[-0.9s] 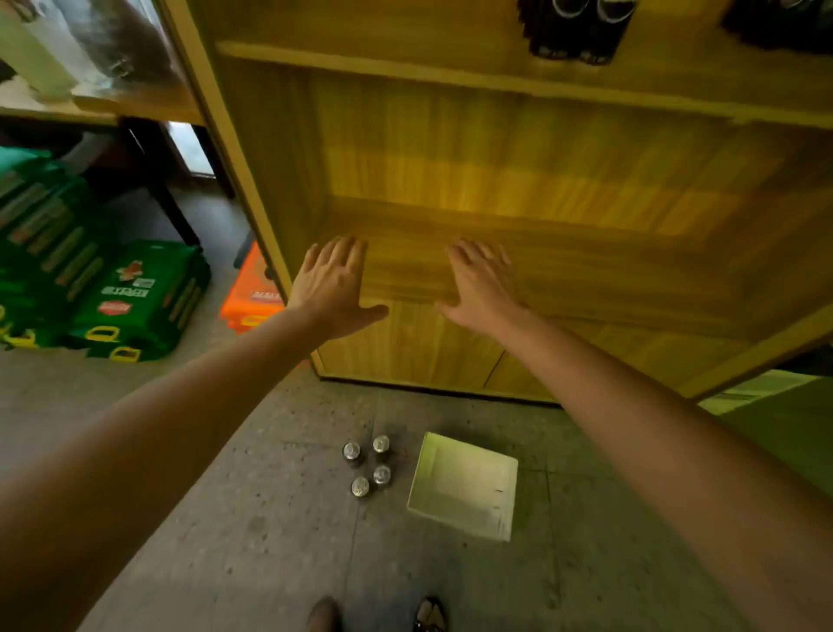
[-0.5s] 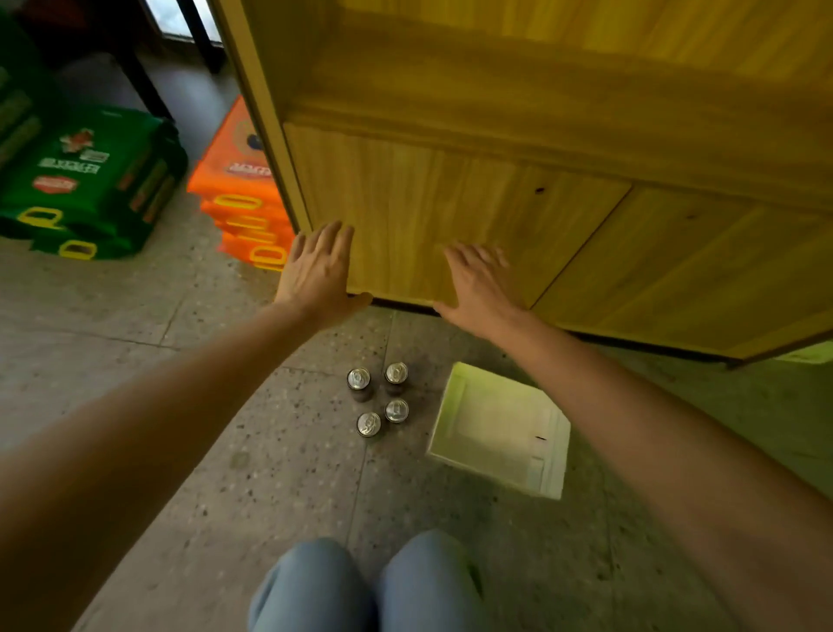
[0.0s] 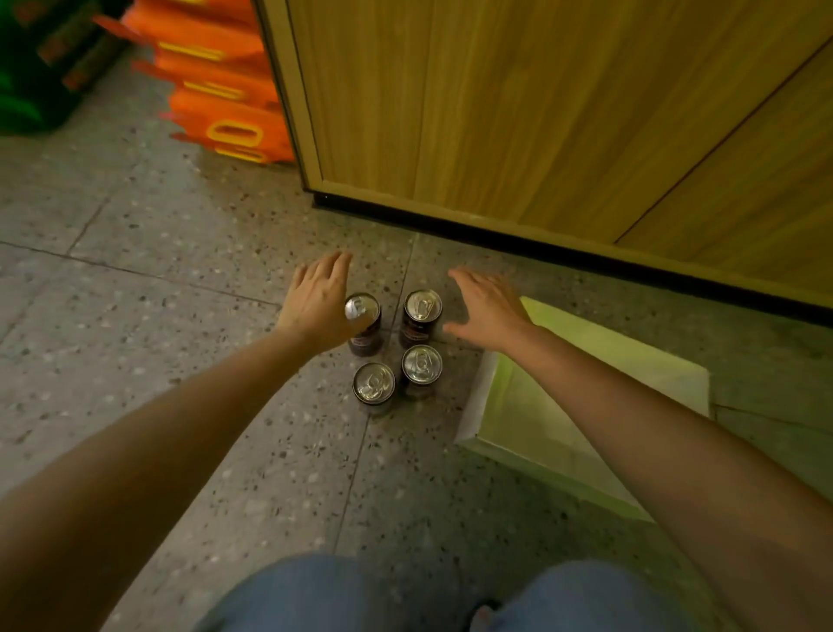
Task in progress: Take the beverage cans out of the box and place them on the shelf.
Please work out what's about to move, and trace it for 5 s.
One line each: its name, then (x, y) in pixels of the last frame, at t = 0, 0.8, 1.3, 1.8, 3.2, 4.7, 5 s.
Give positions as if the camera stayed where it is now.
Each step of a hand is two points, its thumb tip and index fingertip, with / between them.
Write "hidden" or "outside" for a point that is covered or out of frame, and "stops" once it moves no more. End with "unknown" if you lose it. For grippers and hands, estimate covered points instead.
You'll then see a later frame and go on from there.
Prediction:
left hand: (371, 314)/(346, 246) (384, 331)/(359, 299) unknown
right hand: (441, 327)/(450, 266) (405, 325)/(427, 287) unknown

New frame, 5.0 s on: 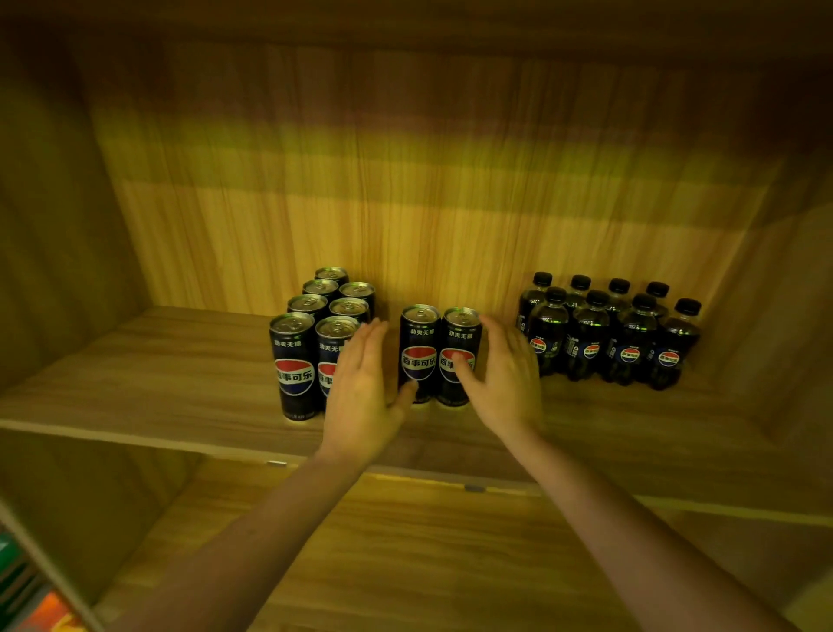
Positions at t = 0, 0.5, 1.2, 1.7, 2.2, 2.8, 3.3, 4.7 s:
black Pepsi can: outside outside outside outside outside outside outside (398, 404)
black Pepsi can: outside outside outside outside outside outside outside (465, 405)
left hand: (414, 378)/(382, 316) (240, 411)/(210, 321) outside/(1, 562) outside outside outside outside (432, 388)/(412, 349)
right hand: (452, 348)/(480, 309) (290, 417)/(322, 338) outside/(147, 586) outside outside outside outside (441, 382)/(469, 349)

